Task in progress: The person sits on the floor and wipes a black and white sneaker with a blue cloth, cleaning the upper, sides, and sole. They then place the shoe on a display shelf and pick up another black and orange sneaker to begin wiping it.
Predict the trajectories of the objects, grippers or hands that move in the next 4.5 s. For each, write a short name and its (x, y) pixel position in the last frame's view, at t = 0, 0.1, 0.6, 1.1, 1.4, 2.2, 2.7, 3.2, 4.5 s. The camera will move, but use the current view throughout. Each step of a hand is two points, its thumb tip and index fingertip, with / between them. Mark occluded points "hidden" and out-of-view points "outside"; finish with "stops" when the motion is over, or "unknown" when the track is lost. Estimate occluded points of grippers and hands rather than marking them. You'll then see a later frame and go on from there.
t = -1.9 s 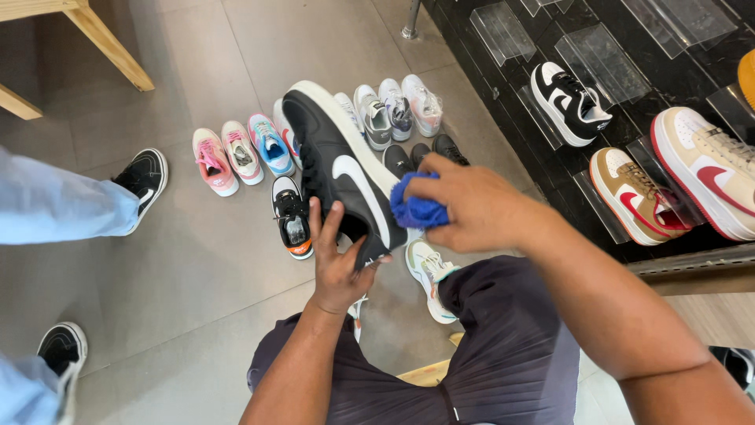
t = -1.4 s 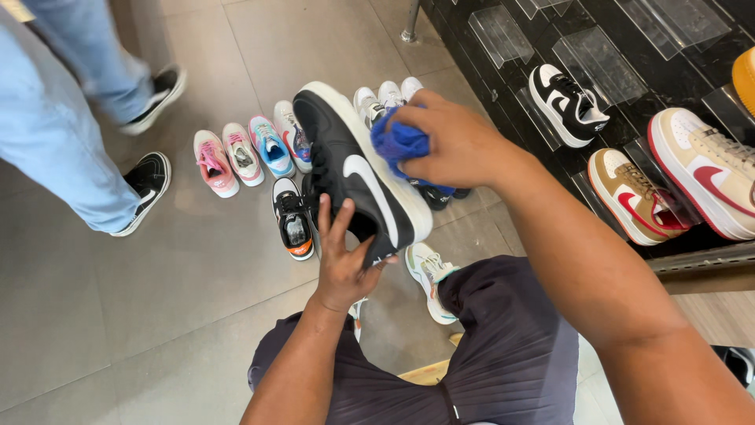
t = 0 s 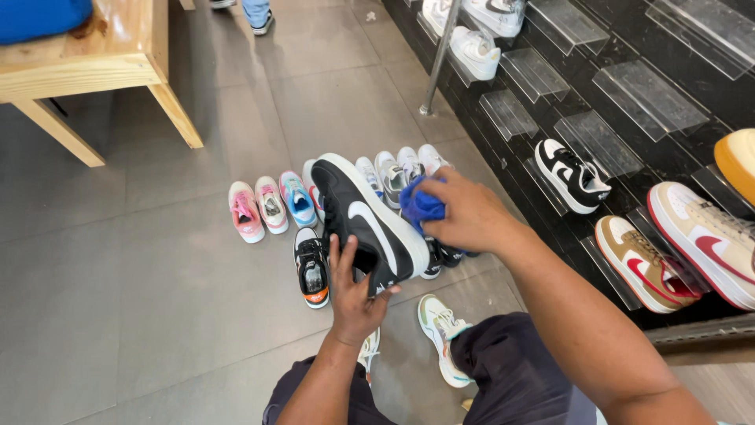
black sneaker with white swoosh and sole: (368, 222) (366, 222) (356, 224) (352, 225) (362, 225) (365, 233) (405, 269) (402, 276) (378, 264)
blue cloth: (422, 204) (418, 217) (427, 249) (416, 232) (428, 234) (446, 237) (450, 247) (436, 223) (415, 251)
left hand: (401, 290)/(390, 269) (401, 290)/(391, 269) (392, 284)/(382, 265) (388, 282)/(376, 263) (395, 284)/(387, 264) (381, 276)/(369, 254) (415, 307)/(400, 271) (410, 313)/(407, 301) (394, 290)/(382, 266)
right hand: (428, 236)/(418, 205) (429, 251)/(413, 221) (438, 284)/(422, 256) (422, 272)/(411, 240) (437, 268)/(425, 237) (438, 248)/(443, 218) (441, 254)/(438, 236) (436, 250)/(430, 220) (418, 287)/(406, 255)

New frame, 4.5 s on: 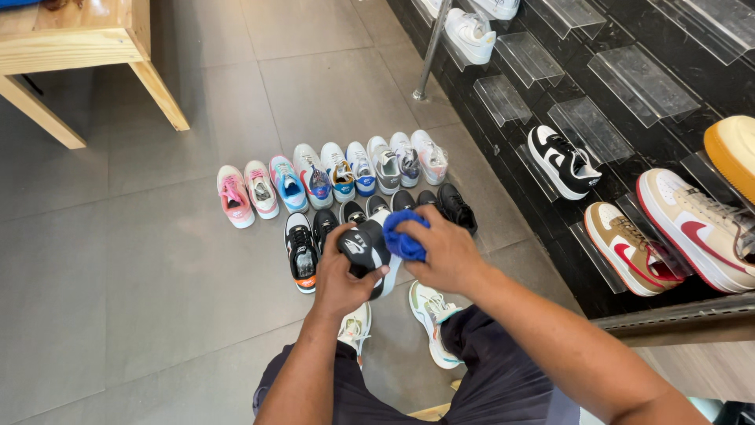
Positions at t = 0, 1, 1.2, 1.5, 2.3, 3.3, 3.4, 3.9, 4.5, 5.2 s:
black sneaker with white swoosh and sole: (369, 248) (368, 275) (375, 280) (367, 269) (365, 271) (376, 289) (380, 292) (374, 287) (375, 292) (355, 260)
blue cloth: (406, 235) (399, 273) (400, 225) (387, 268) (392, 280) (393, 238) (383, 240) (386, 228) (386, 239) (441, 272)
left hand: (386, 275)/(373, 250) (353, 249)/(348, 247) (361, 248)/(358, 245) (341, 242)/(338, 235) (343, 243)/(340, 235) (360, 247)/(360, 242) (363, 251)/(361, 246) (354, 250)/(354, 245) (357, 251)/(357, 247) (293, 234)/(315, 240)
right hand: (409, 271)/(397, 239) (408, 307)/(396, 280) (407, 263)/(396, 231) (398, 299)/(387, 278) (398, 308)/(388, 285) (400, 262)/(391, 247) (393, 266)/(387, 251) (394, 255)/(385, 238) (394, 268)/(387, 249) (434, 265)/(439, 253)

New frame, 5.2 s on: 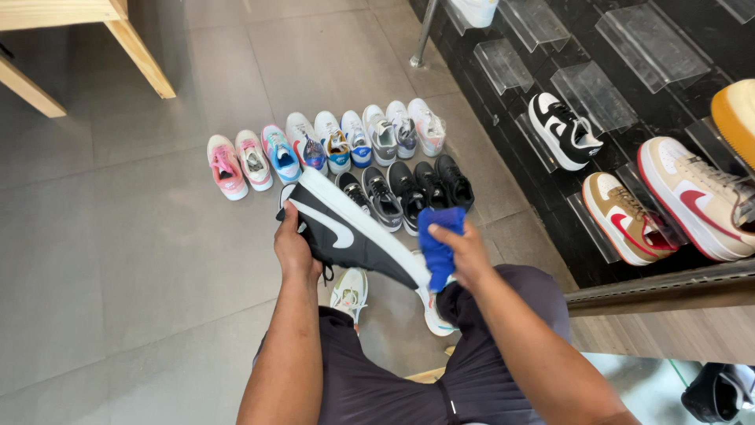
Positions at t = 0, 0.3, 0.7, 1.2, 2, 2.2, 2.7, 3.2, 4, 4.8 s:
black sneaker with white swoosh and sole: (352, 230) (351, 221) (356, 214) (365, 214) (347, 237) (350, 244) (343, 251) (346, 259) (358, 259) (362, 262)
blue cloth: (439, 242) (443, 253) (436, 244) (440, 256) (440, 208) (381, 176) (380, 278) (374, 214) (385, 200) (400, 196)
left hand: (287, 203)/(311, 209) (271, 209)/(299, 205) (298, 204)/(310, 204) (326, 208)/(326, 203) (310, 217)/(308, 218) (316, 222)/(314, 222) (316, 223)/(311, 224) (323, 230)/(321, 230) (339, 229)/(336, 228) (342, 235)/(339, 233)
right hand: (432, 235)/(437, 223) (429, 273)/(427, 234) (413, 272)/(418, 241) (416, 275)/(424, 251) (436, 228)/(430, 181) (387, 204)/(371, 174) (396, 303)/(378, 293) (389, 240)/(370, 225) (396, 221)/(373, 197) (417, 225)/(388, 181)

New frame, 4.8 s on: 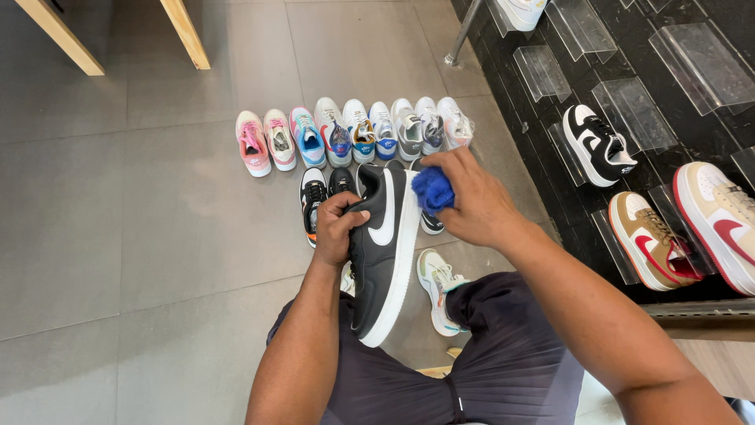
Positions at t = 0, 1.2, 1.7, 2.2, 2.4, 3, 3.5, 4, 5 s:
black sneaker with white swoosh and sole: (385, 250) (374, 243) (376, 243) (379, 243) (382, 240) (389, 249) (377, 244) (386, 242) (401, 220)
blue cloth: (433, 189) (432, 260) (444, 241) (456, 222) (460, 215) (434, 204) (416, 278) (429, 241) (467, 230)
left hand: (367, 221)/(365, 219) (357, 216)/(352, 216) (359, 220)/(347, 225) (365, 223)/(354, 226) (366, 220)/(356, 224) (373, 221)/(366, 223) (361, 213)/(355, 215) (362, 211)/(358, 213) (355, 205)/(355, 214)
right hand: (446, 219)/(423, 172) (450, 285)/(406, 255) unknown

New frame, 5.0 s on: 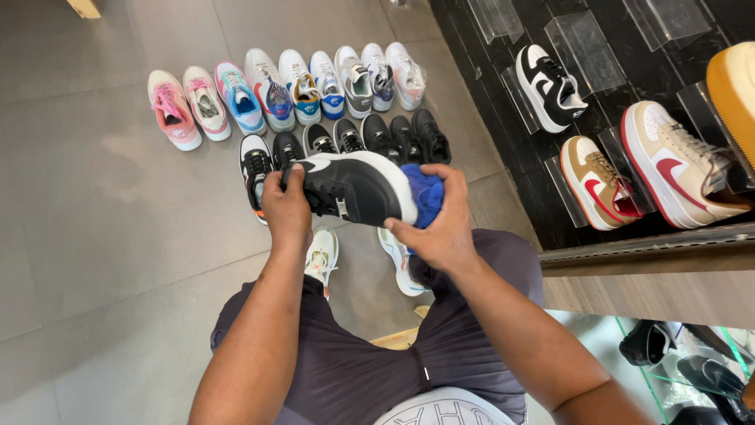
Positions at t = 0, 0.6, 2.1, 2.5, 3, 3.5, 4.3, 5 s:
black sneaker with white swoosh and sole: (352, 189) (370, 164) (359, 192) (373, 216) (328, 231) (335, 240) (339, 239) (330, 236)
blue cloth: (423, 195) (469, 169) (394, 163) (412, 146) (401, 132) (390, 219) (372, 137) (362, 223)
left hand: (299, 175)/(300, 186) (372, 206)/(290, 161) (387, 222)/(340, 171) (394, 211)/(357, 182) (276, 195)/(321, 180) (291, 190)/(333, 188) (299, 193)/(334, 191) (300, 192)/(338, 190)
right hand: (388, 233)/(428, 175) (438, 183)/(470, 139) (395, 193)/(385, 161) (410, 183)/(399, 145) (399, 154)/(389, 112) (404, 238)/(376, 220) (380, 177)/(356, 144) (378, 250)/(351, 233)

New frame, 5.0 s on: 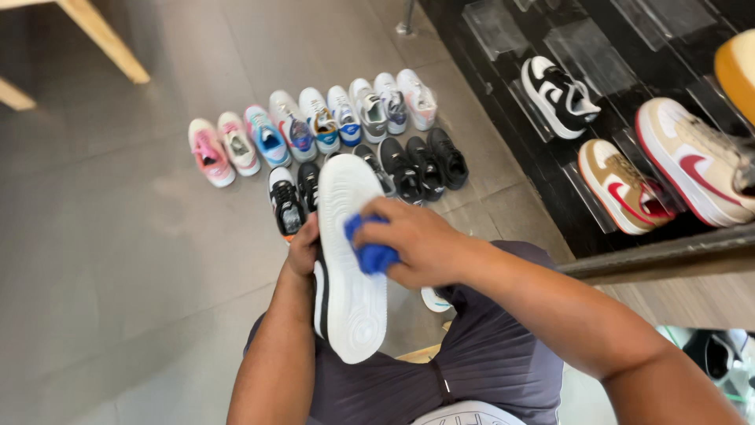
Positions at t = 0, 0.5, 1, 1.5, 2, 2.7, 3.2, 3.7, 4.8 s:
blue cloth: (372, 243) (370, 281) (379, 193) (394, 172) (386, 247) (373, 181) (385, 219) (384, 199) (394, 229)
left hand: (319, 219)/(354, 214) (326, 224)/(353, 215) (325, 222)/(352, 216) (314, 218)/(348, 213) (329, 223)/(357, 208) (331, 224)/(357, 208) (318, 223)/(344, 209) (328, 218)/(357, 206) (318, 221)/(342, 205)
right hand: (389, 268)/(362, 253) (388, 294)/(354, 285) (396, 222)/(365, 201) (401, 200)/(377, 174) (406, 263)/(370, 252) (398, 212)/(359, 195) (400, 249)/(365, 228) (407, 228)/(367, 214) (418, 250)/(375, 235)

